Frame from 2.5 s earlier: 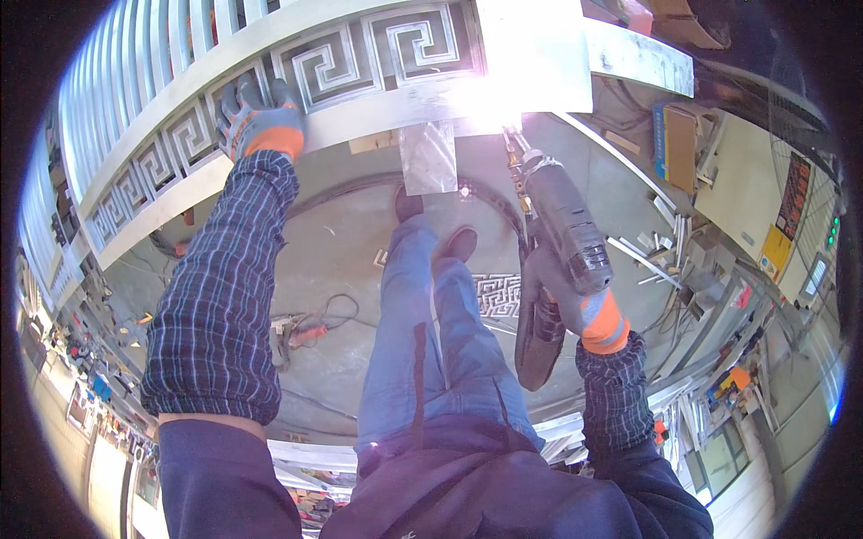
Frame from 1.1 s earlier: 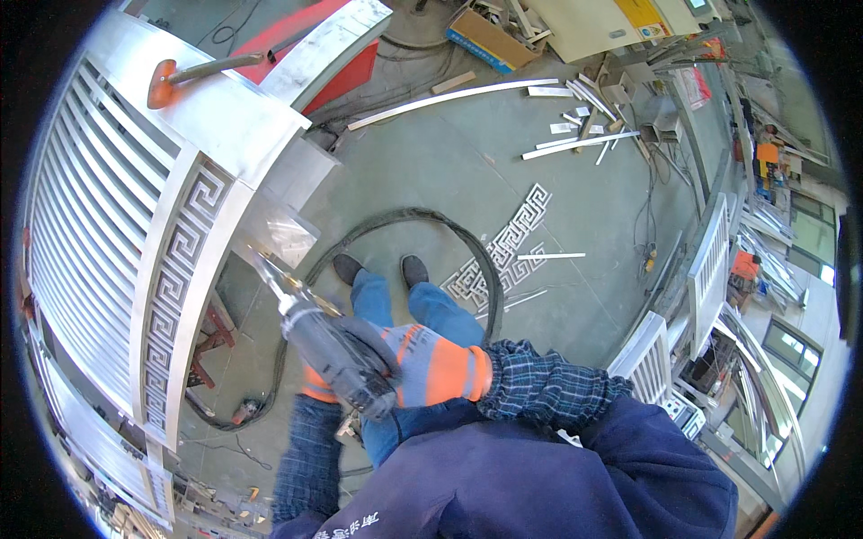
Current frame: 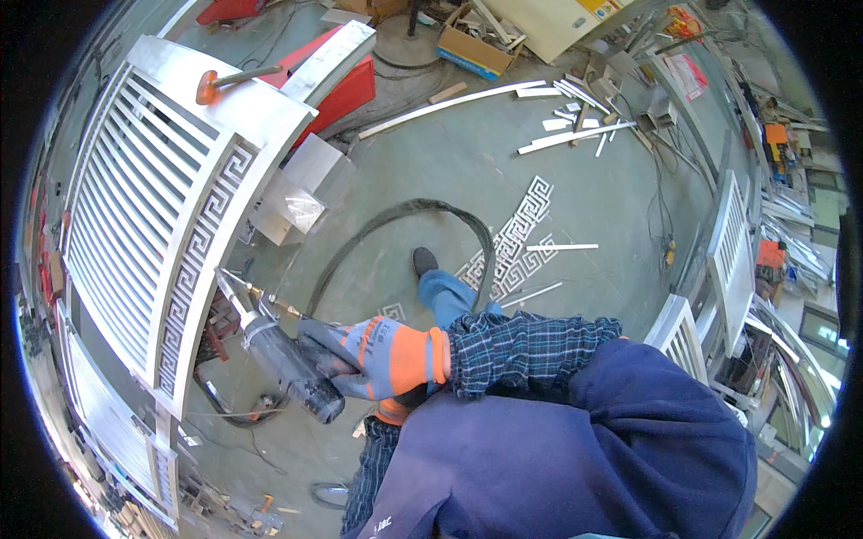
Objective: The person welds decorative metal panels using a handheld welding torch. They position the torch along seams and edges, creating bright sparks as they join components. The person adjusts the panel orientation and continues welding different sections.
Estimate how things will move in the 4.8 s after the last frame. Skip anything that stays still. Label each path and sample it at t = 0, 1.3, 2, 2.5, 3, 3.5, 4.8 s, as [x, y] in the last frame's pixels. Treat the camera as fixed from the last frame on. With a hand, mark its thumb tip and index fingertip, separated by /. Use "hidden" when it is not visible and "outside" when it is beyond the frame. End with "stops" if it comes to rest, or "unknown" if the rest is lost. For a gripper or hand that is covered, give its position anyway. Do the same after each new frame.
handheld welding torch: [286, 361] [388, 370] [580, 197] [594, 144] [563, 148] [583, 140] [643, 153]
short square metal tube offcut: [556, 124] [556, 124] [556, 124] [556, 124] [556, 124] [577, 114] [548, 106]
left hand: [418, 359]/[415, 343] [340, 432]/[337, 428] [433, 134]/[428, 142] [553, 104]/[540, 100] [568, 119]/[560, 109] [586, 106]/[590, 97] [458, 143]/[451, 148]
right hand: [335, 384]/[311, 334] [420, 410]/[409, 351] [574, 226]/[591, 203] [592, 139]/[599, 151] [567, 142]/[565, 157] [590, 139]/[588, 147] [646, 171]/[650, 157]

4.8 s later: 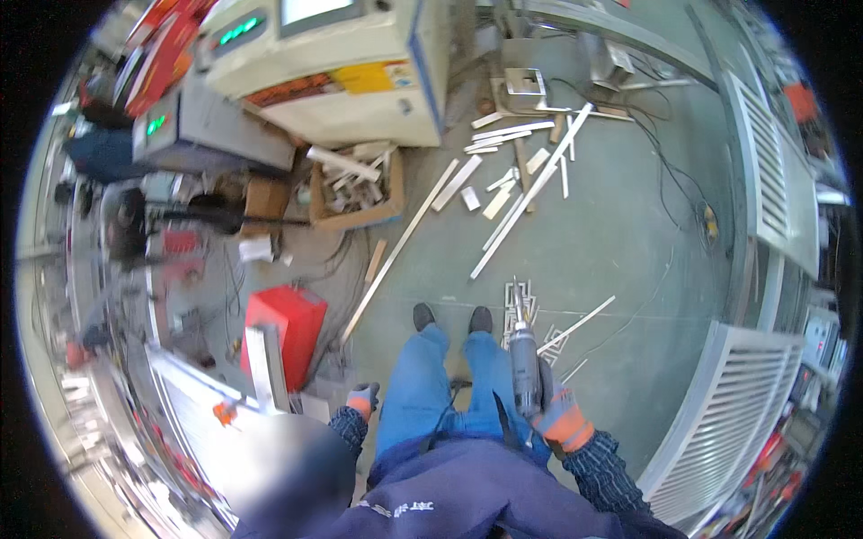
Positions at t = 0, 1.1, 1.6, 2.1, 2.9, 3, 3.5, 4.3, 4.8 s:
handheld welding torch: [525, 364] outside [335, 524] outside outside outside outside outside outside
left hand: [376, 384]/[376, 386] [416, 526]/[420, 525] [485, 524]/[487, 518] outside outside outside outside outside [309, 538]/[310, 535]
right hand: [522, 407]/[539, 360] outside/[389, 538] [357, 535]/[344, 524] outside outside outside outside outside outside

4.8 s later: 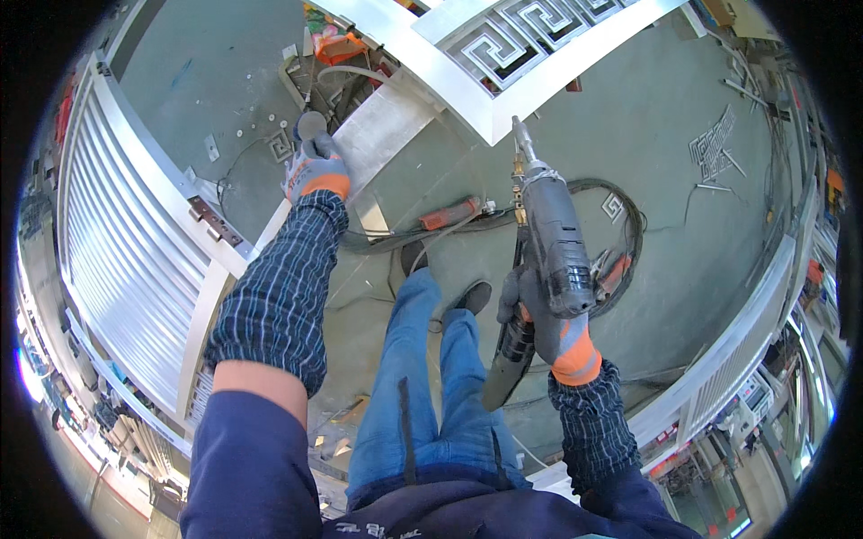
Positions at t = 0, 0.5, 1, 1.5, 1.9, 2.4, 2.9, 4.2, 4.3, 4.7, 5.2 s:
handheld welding torch: [556, 236] [538, 213] [538, 210] [536, 209] [537, 207] [539, 211] [539, 217] [532, 234] [532, 235] [529, 241] [528, 246]
right hand: [523, 278]/[517, 302] [502, 253]/[502, 264] [504, 249]/[502, 261] [500, 248]/[500, 263] [508, 239]/[498, 239] [505, 244]/[500, 232] [503, 250]/[501, 231] [498, 267]/[494, 254] [498, 269]/[496, 254] [494, 282]/[494, 251] [494, 282]/[493, 261]

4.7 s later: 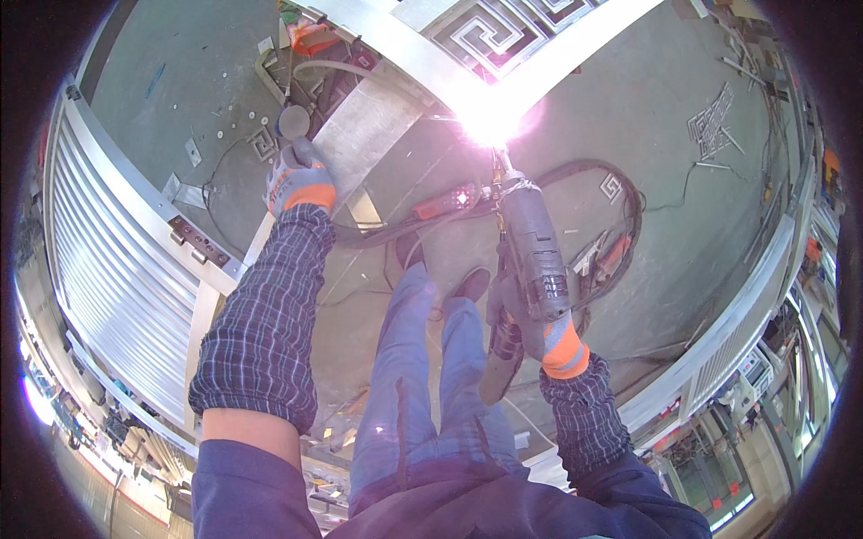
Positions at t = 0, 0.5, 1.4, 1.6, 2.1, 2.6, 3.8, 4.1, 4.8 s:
handheld welding torch: [533, 247] [532, 252] [520, 266] [517, 270] [569, 244] [558, 214] [554, 221] [551, 228] [547, 243]
right hand: [496, 293]/[494, 257] [497, 293]/[494, 268] [494, 308]/[499, 301] [492, 307]/[490, 290] [529, 294]/[523, 295] [525, 260]/[516, 256] [520, 263]/[517, 274] [521, 266]/[508, 243] [523, 282]/[509, 262]

